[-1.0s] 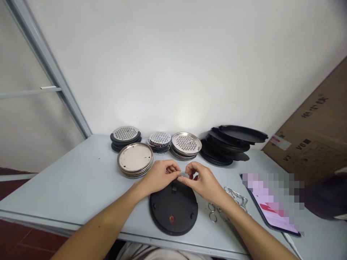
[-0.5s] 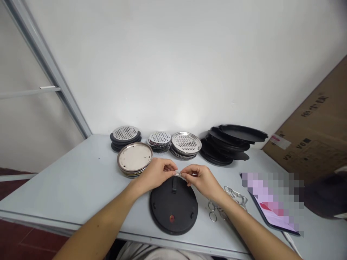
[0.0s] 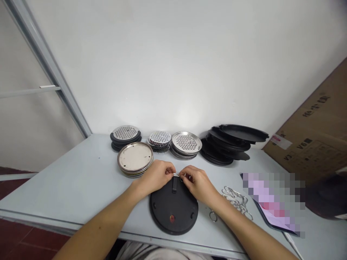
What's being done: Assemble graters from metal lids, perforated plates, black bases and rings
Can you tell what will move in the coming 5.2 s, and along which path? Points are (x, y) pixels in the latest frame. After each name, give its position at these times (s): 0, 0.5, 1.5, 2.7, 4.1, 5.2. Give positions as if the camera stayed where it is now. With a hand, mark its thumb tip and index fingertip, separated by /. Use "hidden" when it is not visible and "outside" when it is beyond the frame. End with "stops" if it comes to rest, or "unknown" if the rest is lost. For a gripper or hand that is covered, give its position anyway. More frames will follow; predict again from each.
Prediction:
right hand: (185, 176)/(179, 178) (179, 180)/(176, 172) (182, 174)/(178, 177) (183, 178)/(177, 180) (183, 181)/(177, 183) (184, 181)/(181, 186)

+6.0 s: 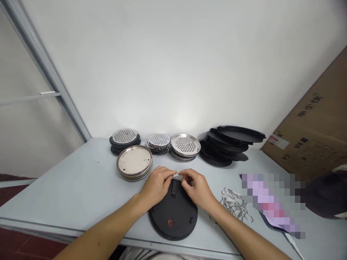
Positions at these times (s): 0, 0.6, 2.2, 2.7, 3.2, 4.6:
black grater base with perforated steel top: (173, 210) (175, 210) (190, 198) (171, 205) (173, 207) (181, 189)
small metal ring clip: (177, 176) (179, 176) (168, 159) hidden hidden hidden
left hand: (171, 176)/(179, 173) (181, 181)/(183, 179) (168, 159)/(175, 160) unknown
right hand: (185, 180)/(179, 176) (180, 175)/(180, 172) (183, 183)/(174, 186) (184, 191)/(179, 194) (183, 192)/(182, 197) (188, 168)/(183, 179)

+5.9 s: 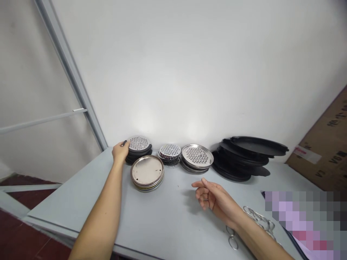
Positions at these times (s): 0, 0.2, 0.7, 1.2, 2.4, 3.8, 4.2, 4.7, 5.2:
plain round metal lid: (147, 170) (147, 170) (147, 170) (147, 170) (147, 168) (192, 215) stops
right hand: (202, 179)/(193, 186) (201, 179)/(193, 187) (200, 180)/(192, 188) (199, 181)/(192, 188) (197, 182)/(191, 189) (199, 191)/(194, 190) stops

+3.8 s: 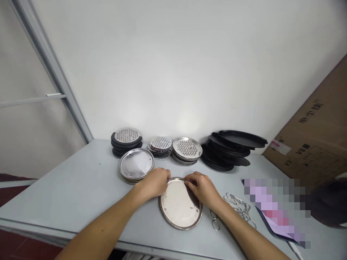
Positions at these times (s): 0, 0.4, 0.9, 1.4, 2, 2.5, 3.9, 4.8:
small perforated metal plate: (160, 142) (160, 142) (160, 142) (160, 142) (162, 142) (162, 142) (182, 193) (179, 201)
left hand: (164, 182)/(169, 183) (170, 181)/(174, 178) (170, 178)/(175, 180) (172, 173)/(174, 174) (159, 149)/(161, 145) (159, 149)/(161, 146) (168, 204)/(174, 201) (169, 204)/(172, 194)

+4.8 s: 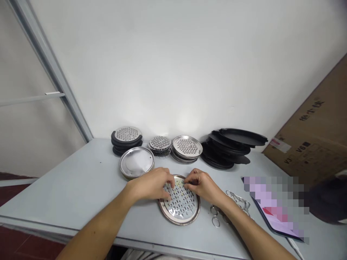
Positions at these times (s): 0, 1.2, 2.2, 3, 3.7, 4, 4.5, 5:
rimmed perforated metal cover: (187, 147) (187, 147) (187, 146) (188, 146) (190, 143) (188, 144) (189, 147) (184, 171)
left hand: (169, 202)/(173, 192) (160, 216)/(176, 187) (162, 216)/(175, 185) (167, 211)/(174, 181) (171, 204)/(174, 178) (174, 166)/(170, 152) (167, 150)/(165, 138) (169, 164)/(169, 156)
right hand: (185, 185)/(183, 184) (184, 185)/(182, 185) (193, 159)/(191, 154) (197, 157)/(193, 156) (201, 155)/(196, 153) (205, 159)/(200, 154) (210, 162)/(208, 164) (201, 165)/(204, 178)

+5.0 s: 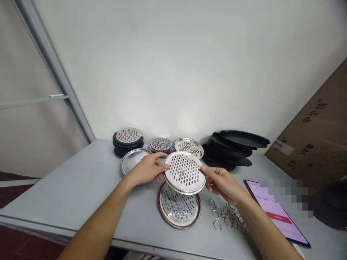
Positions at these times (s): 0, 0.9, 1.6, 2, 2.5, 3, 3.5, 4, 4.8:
rimmed perforated metal cover: (184, 173) (178, 199) (178, 203) (178, 203) (179, 204) (179, 203) (179, 203) (179, 203) (177, 198)
left hand: (170, 166)/(170, 158) (163, 196)/(166, 186) (166, 204)/(165, 188) (171, 212)/(180, 182) (170, 219)/(184, 188) (175, 221)/(186, 188) (176, 219)/(187, 186) (177, 218)/(186, 186) (176, 181)/(180, 178)
right hand: (201, 167)/(205, 180) (191, 194)/(189, 189) (194, 205)/(188, 184) (197, 217)/(184, 181) (195, 218)/(183, 185) (196, 215)/(183, 187) (195, 213)/(183, 186) (195, 213)/(182, 185) (192, 197)/(187, 183)

